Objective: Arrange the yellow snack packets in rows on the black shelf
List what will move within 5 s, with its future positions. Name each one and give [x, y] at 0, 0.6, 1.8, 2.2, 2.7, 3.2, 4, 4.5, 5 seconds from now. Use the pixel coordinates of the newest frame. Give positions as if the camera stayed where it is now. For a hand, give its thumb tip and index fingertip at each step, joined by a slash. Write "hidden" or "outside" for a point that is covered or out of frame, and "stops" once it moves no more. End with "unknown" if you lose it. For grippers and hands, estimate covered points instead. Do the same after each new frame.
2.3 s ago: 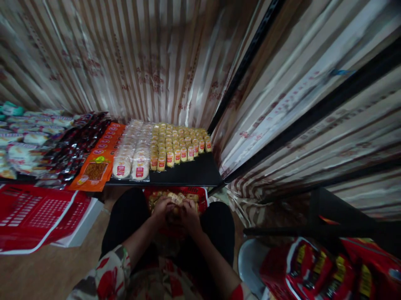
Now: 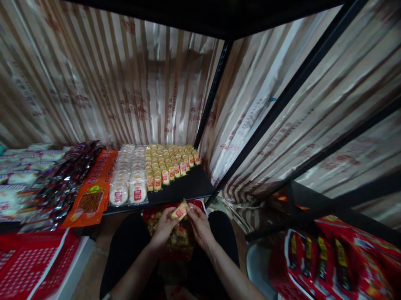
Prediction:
yellow snack packet with red label: [180, 212] [194, 197] [195, 164] [193, 165] stops
left hand: [181, 219]/[177, 210] [193, 202]/[191, 197] [198, 182]/[198, 177] [197, 180]/[197, 178] [194, 177]/[195, 173] [184, 219]/[188, 215] unknown
right hand: [188, 208]/[189, 205] [198, 196]/[201, 190] [195, 166]/[198, 162] [192, 166]/[194, 162] [196, 167]/[197, 163] [186, 208]/[179, 205] [181, 235]/[180, 233] [180, 234]/[178, 233] [177, 234]/[173, 228]

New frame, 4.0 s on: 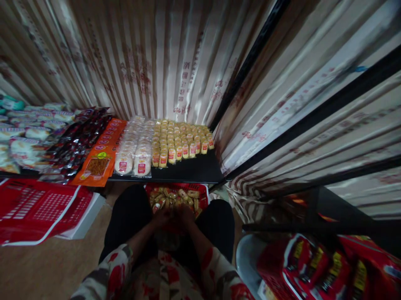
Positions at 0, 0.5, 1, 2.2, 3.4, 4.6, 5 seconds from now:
yellow snack packet with red label: hidden hidden [171, 202] [172, 172] [157, 165] stops
right hand: [181, 211]/[180, 209] [180, 211]/[179, 208] [177, 211]/[174, 205] [172, 174]/[176, 164] [165, 168]/[163, 161] unknown

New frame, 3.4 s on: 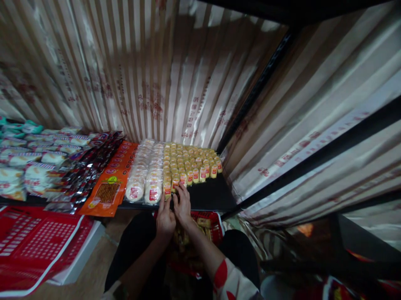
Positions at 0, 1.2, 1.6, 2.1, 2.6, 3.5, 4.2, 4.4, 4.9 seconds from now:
yellow snack packet with red label: hidden hidden hidden hidden hidden [195, 226] [196, 221] [196, 217] [193, 206]

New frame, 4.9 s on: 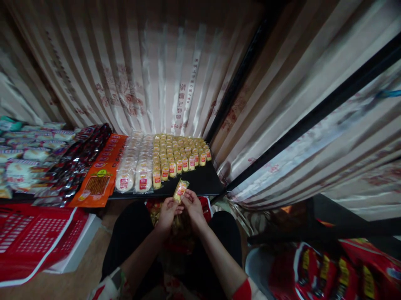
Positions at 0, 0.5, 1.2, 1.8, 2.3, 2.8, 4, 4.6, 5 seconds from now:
yellow snack packet with red label: [181, 191] [168, 179] [164, 175] stops
yellow snack packet with red label: hidden hidden hidden hidden hidden [181, 217] [186, 207] [185, 192] [175, 175]
left hand: [180, 199]/[176, 199] [168, 194]/[168, 188] [165, 191]/[167, 181] [174, 219]/[180, 220] unknown
right hand: [181, 196]/[184, 192] [170, 182]/[172, 179] [168, 180]/[168, 177] [181, 210]/[180, 212] unknown

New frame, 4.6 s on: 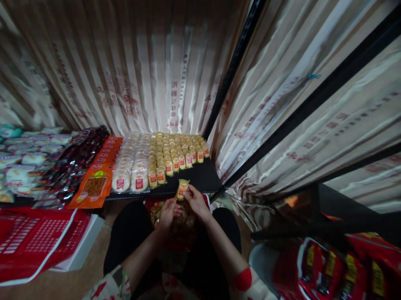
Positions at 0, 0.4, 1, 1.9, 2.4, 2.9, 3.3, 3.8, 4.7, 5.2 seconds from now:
yellow snack packet with red label: [182, 190] [172, 174] stops
left hand: [177, 198]/[177, 200] [172, 186]/[173, 181] [170, 184]/[171, 177] [172, 197]/[176, 194] unknown
right hand: [183, 192]/[182, 186] [174, 178]/[173, 171] [174, 175]/[172, 174] [181, 193]/[177, 190] unknown

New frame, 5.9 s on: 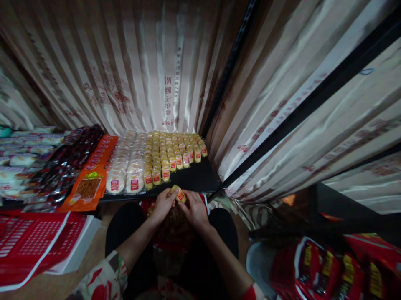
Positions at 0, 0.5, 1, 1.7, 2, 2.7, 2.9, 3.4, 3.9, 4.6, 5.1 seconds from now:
yellow snack packet with red label: [179, 194] [178, 172] [175, 169] stops
yellow snack packet with red label: hidden hidden hidden hidden hidden hidden [178, 219] [180, 210] [182, 200] [189, 176] [183, 166]
left hand: [178, 190]/[175, 198] [177, 181]/[175, 176] [174, 183]/[175, 177] [174, 193]/[178, 190] [175, 213]/[180, 216] unknown
right hand: [181, 202]/[181, 192] [179, 177]/[182, 171] [176, 173]/[177, 170] [181, 181]/[176, 175] [180, 204]/[177, 204] [185, 224]/[182, 224] [186, 220]/[182, 216] [186, 208]/[183, 204] [184, 204]/[188, 204] [190, 178]/[191, 173] [186, 168]/[185, 163]

